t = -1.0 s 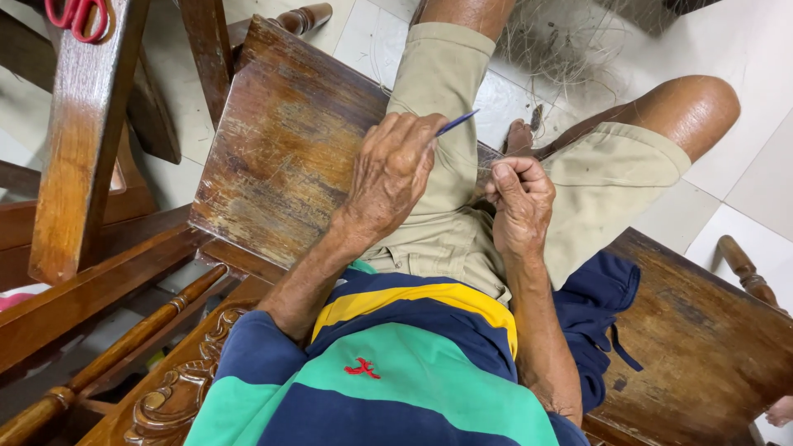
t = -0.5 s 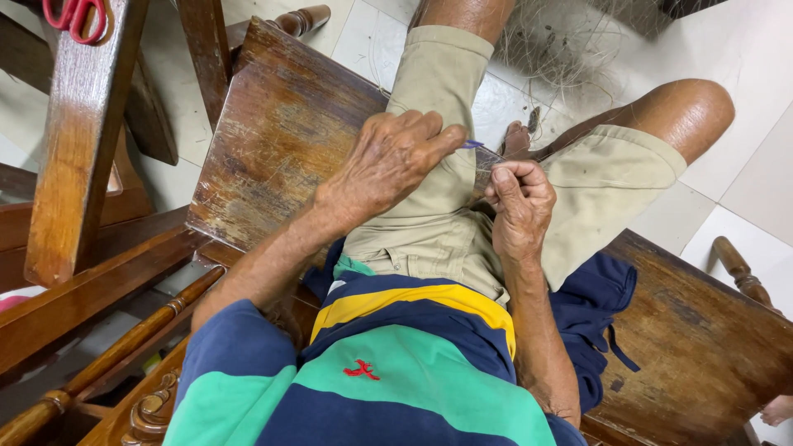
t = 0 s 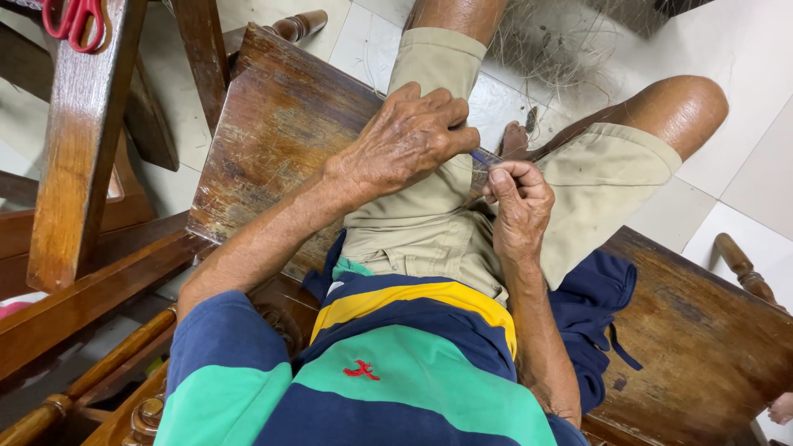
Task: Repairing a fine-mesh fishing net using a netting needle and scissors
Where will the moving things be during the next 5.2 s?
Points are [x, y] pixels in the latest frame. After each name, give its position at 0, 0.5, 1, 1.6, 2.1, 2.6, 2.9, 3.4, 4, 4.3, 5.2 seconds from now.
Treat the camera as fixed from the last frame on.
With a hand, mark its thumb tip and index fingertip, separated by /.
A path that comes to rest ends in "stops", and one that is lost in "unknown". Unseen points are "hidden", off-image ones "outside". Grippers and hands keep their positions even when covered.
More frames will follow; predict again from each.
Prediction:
blue netting needle: [477, 155] [474, 170] [488, 182] [505, 186] [499, 185] [509, 178] [549, 198] [610, 240] [637, 244] [638, 252] [505, 229]
left hand: [455, 136]/[459, 136] [474, 159]/[462, 158] [484, 176]/[491, 165] [484, 177]/[490, 174] [461, 185]/[460, 166] [442, 162]/[452, 146] [453, 146]/[470, 147] [443, 143]/[466, 147] [490, 188]/[495, 186] [481, 174]/[482, 184] [483, 204]/[481, 186]
right hand: [497, 171]/[494, 173] [503, 172]/[497, 169] [466, 173]/[466, 171] [510, 192]/[513, 175] [508, 181]/[500, 175] [534, 178]/[522, 175] [578, 200]/[567, 191] [646, 259]/[636, 241] [664, 246]/[657, 236] [655, 253]/[644, 241] [499, 237]/[499, 227]

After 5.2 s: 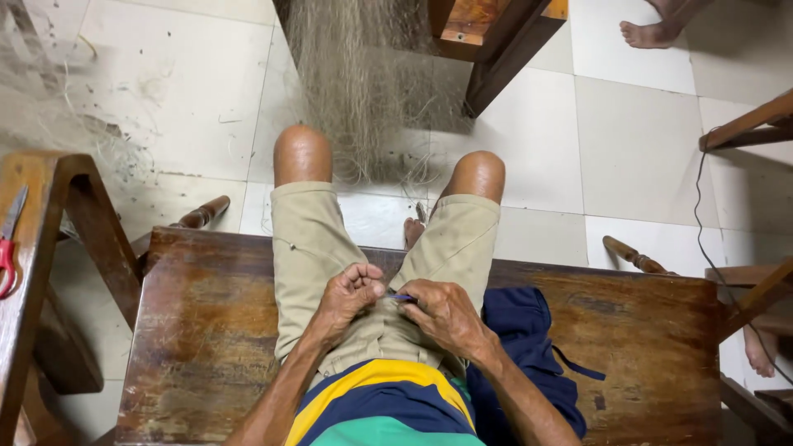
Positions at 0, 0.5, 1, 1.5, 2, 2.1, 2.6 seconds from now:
blue netting needle: [404, 297] [412, 294] [411, 293] [411, 295] [414, 292] [416, 289] [415, 284]
left hand: [385, 286]/[380, 273] [390, 308]/[382, 273] [378, 276]/[381, 280] [383, 284]/[383, 288] [380, 282]/[379, 288] [379, 280]/[378, 287] [354, 273]/[364, 281]
right hand: [402, 305]/[399, 298] [409, 300]/[404, 297] [405, 298]/[402, 295] [404, 299]/[401, 297] [408, 296]/[405, 288] [408, 294]/[404, 288] [403, 286]/[404, 285]

